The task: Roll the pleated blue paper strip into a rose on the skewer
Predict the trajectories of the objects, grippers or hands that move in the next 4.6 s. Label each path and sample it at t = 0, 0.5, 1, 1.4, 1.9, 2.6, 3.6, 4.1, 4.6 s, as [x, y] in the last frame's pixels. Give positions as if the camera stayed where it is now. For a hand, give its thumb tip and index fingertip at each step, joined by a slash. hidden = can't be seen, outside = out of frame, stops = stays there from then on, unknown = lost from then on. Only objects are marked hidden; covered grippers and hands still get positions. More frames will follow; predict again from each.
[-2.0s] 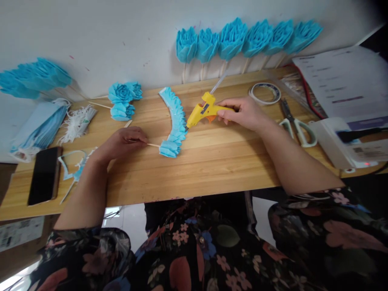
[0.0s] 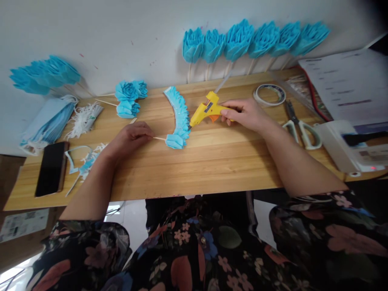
yellow hot glue gun: [209, 108] [209, 109] [208, 113] [211, 104] [209, 103] [205, 108] [205, 105] [202, 112] [206, 101]
right hand: [215, 113]/[215, 115] [215, 114]/[217, 117] [214, 117]/[216, 121] [217, 108]/[219, 115] [215, 108]/[217, 112] [211, 114]/[212, 116] [211, 113]/[210, 112] [209, 120]/[208, 116] [211, 111]/[211, 112]

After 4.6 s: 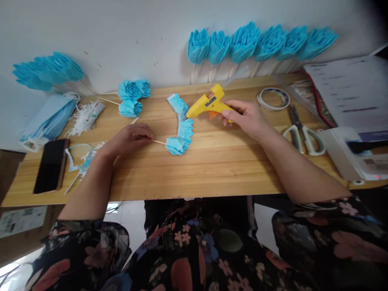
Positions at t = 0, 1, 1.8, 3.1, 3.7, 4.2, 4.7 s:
yellow hot glue gun: [210, 103] [210, 103] [214, 102] [207, 108] [206, 107] [207, 102] [203, 111]
right hand: [215, 113]/[214, 114] [216, 112]/[215, 113] [219, 110]/[219, 113] [213, 114]/[216, 117] [216, 116]/[215, 118] [216, 109]/[214, 112] [212, 118]/[208, 119]

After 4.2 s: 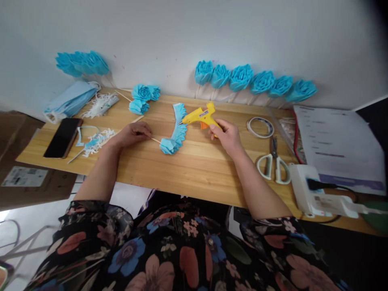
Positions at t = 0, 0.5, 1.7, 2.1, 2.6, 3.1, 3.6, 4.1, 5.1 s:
yellow hot glue gun: [202, 116] [197, 123] [198, 122] [196, 119] [197, 122] [198, 124] [196, 126] [196, 126] [199, 120]
right hand: [207, 124]/[206, 126] [202, 131]/[200, 130] [203, 129]/[205, 134] [200, 126]/[205, 130] [201, 129]/[204, 132] [202, 130]/[203, 131] [201, 133]/[201, 132] [200, 132]/[200, 130] [203, 128]/[203, 130]

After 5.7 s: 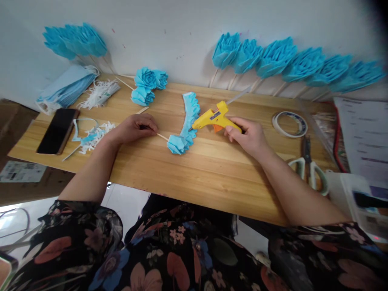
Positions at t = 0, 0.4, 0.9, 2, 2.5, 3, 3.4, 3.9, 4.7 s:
yellow hot glue gun: [215, 118] [213, 118] [221, 108] [226, 111] [232, 102] [226, 106] [233, 102] [230, 105] [217, 119]
right hand: [222, 127]/[220, 126] [220, 129]/[217, 125] [225, 118]/[224, 118] [232, 122]/[231, 116] [236, 110]/[237, 115] [229, 116]/[228, 118] [235, 111]/[236, 118] [235, 115]/[233, 118] [224, 123]/[224, 127]

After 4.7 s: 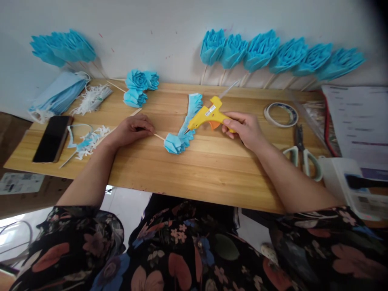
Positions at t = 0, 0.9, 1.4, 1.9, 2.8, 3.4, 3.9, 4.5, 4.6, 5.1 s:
right hand: [216, 118]/[217, 123] [213, 124]/[212, 127] [214, 121]/[215, 126] [215, 127]/[213, 127] [215, 121]/[214, 126] [214, 121]/[215, 126] [212, 125]/[211, 124] [216, 118]/[213, 119] [215, 120]/[212, 120] [210, 122]/[208, 119]

